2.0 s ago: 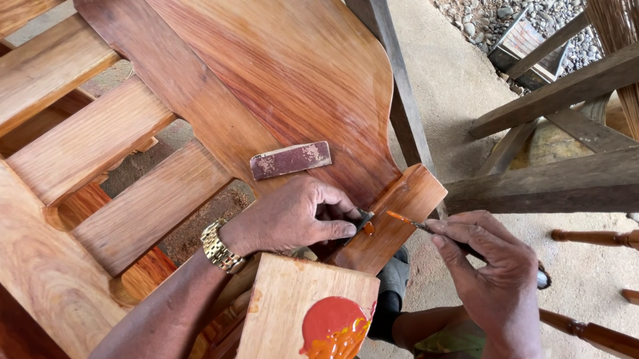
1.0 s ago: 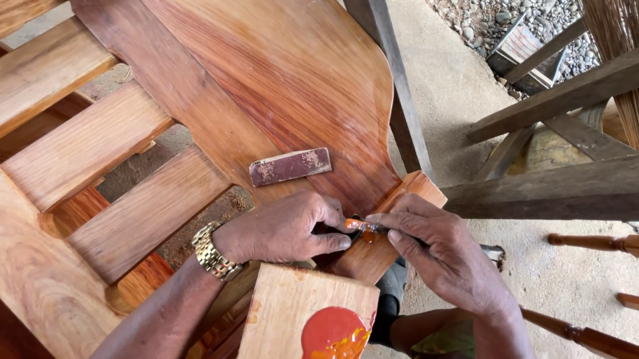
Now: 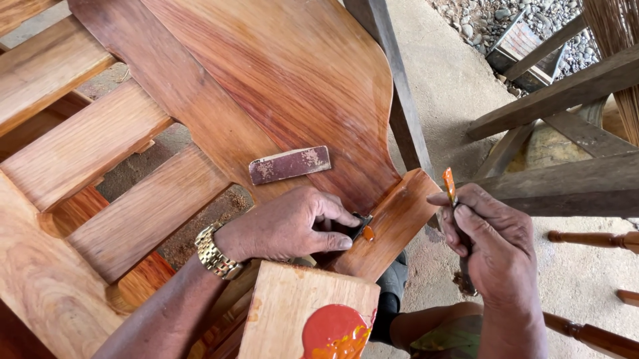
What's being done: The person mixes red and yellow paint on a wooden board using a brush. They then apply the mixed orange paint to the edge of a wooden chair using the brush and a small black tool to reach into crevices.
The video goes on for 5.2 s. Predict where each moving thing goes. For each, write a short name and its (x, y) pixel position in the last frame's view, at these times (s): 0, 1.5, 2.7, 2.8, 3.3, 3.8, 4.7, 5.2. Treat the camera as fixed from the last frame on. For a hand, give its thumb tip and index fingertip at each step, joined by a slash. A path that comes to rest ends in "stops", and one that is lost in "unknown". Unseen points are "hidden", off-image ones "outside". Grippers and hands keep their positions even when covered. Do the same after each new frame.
thin dark-handled brush with orange tip: (458, 227) (459, 230) (437, 235) (437, 235) (438, 235) (438, 233) (469, 247) (472, 236)
right hand: (464, 210)/(438, 195) (463, 214)/(439, 200) (432, 221)/(411, 210) (433, 220)/(412, 210) (435, 221)/(415, 211) (437, 219)/(415, 210) (478, 252)/(474, 234) (481, 233)/(474, 219)

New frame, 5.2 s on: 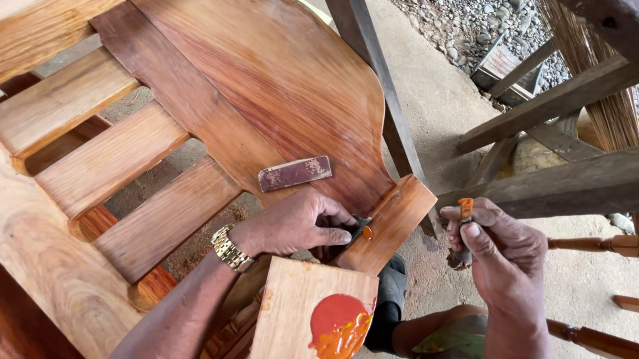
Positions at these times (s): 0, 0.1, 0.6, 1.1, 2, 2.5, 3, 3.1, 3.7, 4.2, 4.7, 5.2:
thin dark-handled brush with orange tip: (463, 231) (463, 232) (460, 231) (456, 231) (441, 229) (443, 230) (443, 234) (443, 234) (428, 220) (402, 226) (407, 226) (414, 223)
left hand: (348, 242)/(352, 226) (349, 241)/(352, 224) (351, 234)/(351, 226) (348, 256)/(346, 229) (345, 253)/(348, 231) (347, 255)/(347, 231) (345, 252)/(346, 234) (346, 252)/(347, 234) (342, 250)/(351, 229) (341, 251)/(350, 231) (345, 248)/(353, 232) (346, 240)/(343, 238)
right hand: (471, 228)/(464, 215) (471, 228)/(466, 212) (464, 229)/(457, 213) (456, 229)/(444, 212) (435, 224)/(421, 211) (437, 225)/(422, 215) (438, 230)/(423, 219) (439, 230)/(424, 219) (425, 228)/(411, 216) (379, 230)/(364, 219) (391, 232)/(365, 219) (385, 224)/(368, 212)

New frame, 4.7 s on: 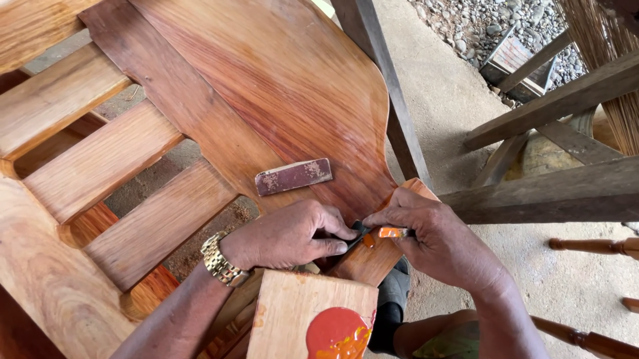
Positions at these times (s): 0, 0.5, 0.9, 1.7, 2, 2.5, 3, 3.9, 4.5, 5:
thin dark-handled brush with orange tip: (409, 232) (417, 229) (422, 217) (415, 240) (417, 238) (410, 241) (409, 241) (406, 242) (410, 239) (411, 236)
left hand: (345, 254)/(353, 237) (346, 246)/(343, 243) (347, 246)/(343, 247) (346, 251)/(353, 234) (343, 249)/(354, 237) (346, 255)/(353, 239) (346, 254)/(353, 240) (345, 252)/(342, 249) (346, 251)/(337, 249) (347, 245)/(358, 238)
right hand: (393, 238)/(366, 224) (386, 229)/(369, 217) (388, 222)/(375, 213) (398, 241)/(361, 224) (390, 237)/(362, 222) (404, 245)/(359, 227) (403, 244)/(363, 227) (407, 247)/(364, 229) (387, 241)/(367, 229) (387, 239)/(368, 227)

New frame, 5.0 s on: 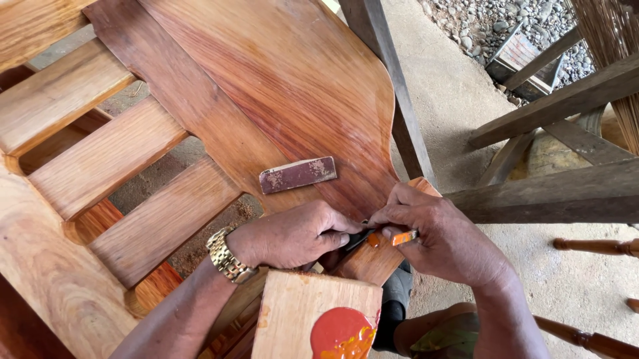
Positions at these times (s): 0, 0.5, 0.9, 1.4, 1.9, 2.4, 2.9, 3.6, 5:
thin dark-handled brush with orange tip: (415, 233) (414, 234) (411, 232) (411, 232) (414, 229) (412, 229) (426, 227) (465, 269) (438, 270)
left hand: (350, 241)/(361, 235) (344, 237)/(358, 235) (345, 234)/(359, 236) (348, 246)/(356, 233) (348, 247)/(355, 237) (350, 246)/(352, 239) (348, 244)/(349, 243) (357, 249)/(364, 236) (356, 250)/(361, 240)
right hand: (391, 236)/(372, 224) (388, 236)/(371, 223) (388, 235)/(369, 223) (402, 239)/(369, 227) (383, 231)/(370, 222) (388, 232)/(370, 219) (404, 240)/(400, 208) (457, 276)/(447, 249) (427, 277)/(417, 250)

